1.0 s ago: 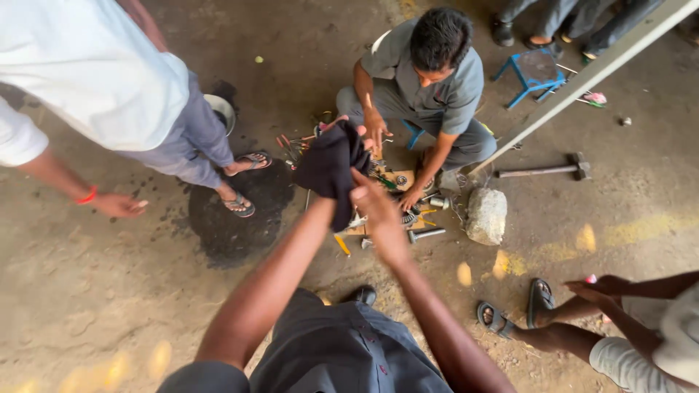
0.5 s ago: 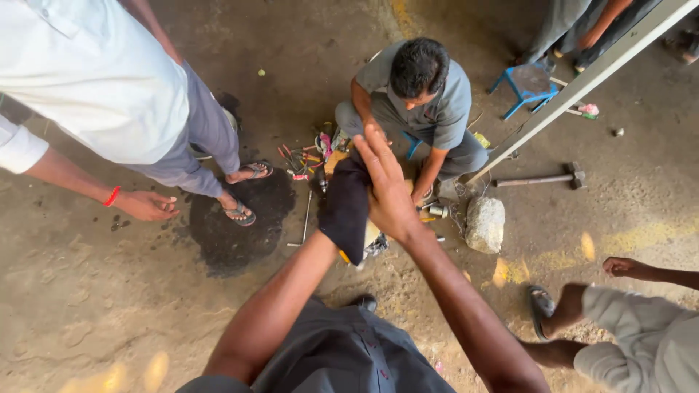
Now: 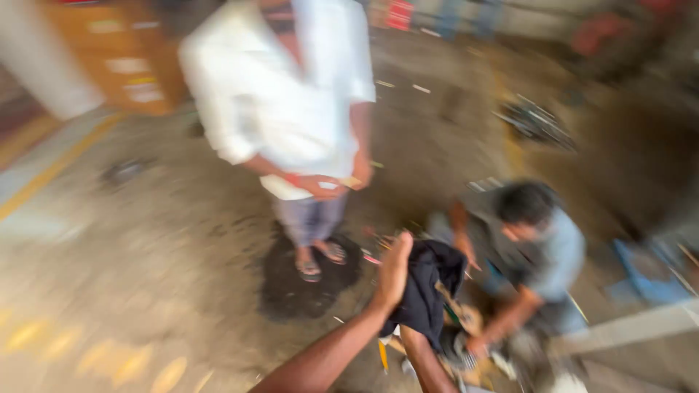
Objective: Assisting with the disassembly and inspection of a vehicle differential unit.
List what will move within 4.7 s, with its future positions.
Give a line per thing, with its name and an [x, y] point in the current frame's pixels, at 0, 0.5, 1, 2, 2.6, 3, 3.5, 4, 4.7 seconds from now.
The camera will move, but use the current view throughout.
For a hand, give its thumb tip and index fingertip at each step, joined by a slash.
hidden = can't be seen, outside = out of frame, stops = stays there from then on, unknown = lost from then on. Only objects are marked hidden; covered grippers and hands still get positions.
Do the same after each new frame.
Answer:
black and cream cloth rag: [426, 289] [518, 295] [339, 354] [426, 313] [406, 267] [438, 286] [472, 311] [437, 339] [420, 351]
left hand: [419, 247]/[425, 246] [308, 88]/[309, 71] [309, 334]/[351, 325] [379, 273]/[387, 244] [388, 247]/[398, 248] [417, 264]/[431, 264] [436, 279]/[444, 276] [438, 309]/[445, 311] [432, 312]/[420, 313]
right hand: [413, 265]/[416, 252] [458, 251]/[457, 248] [332, 300]/[334, 313] [399, 277]/[382, 273] [389, 289]/[384, 276] [463, 254]/[450, 238] [457, 328]/[466, 301] outside outside

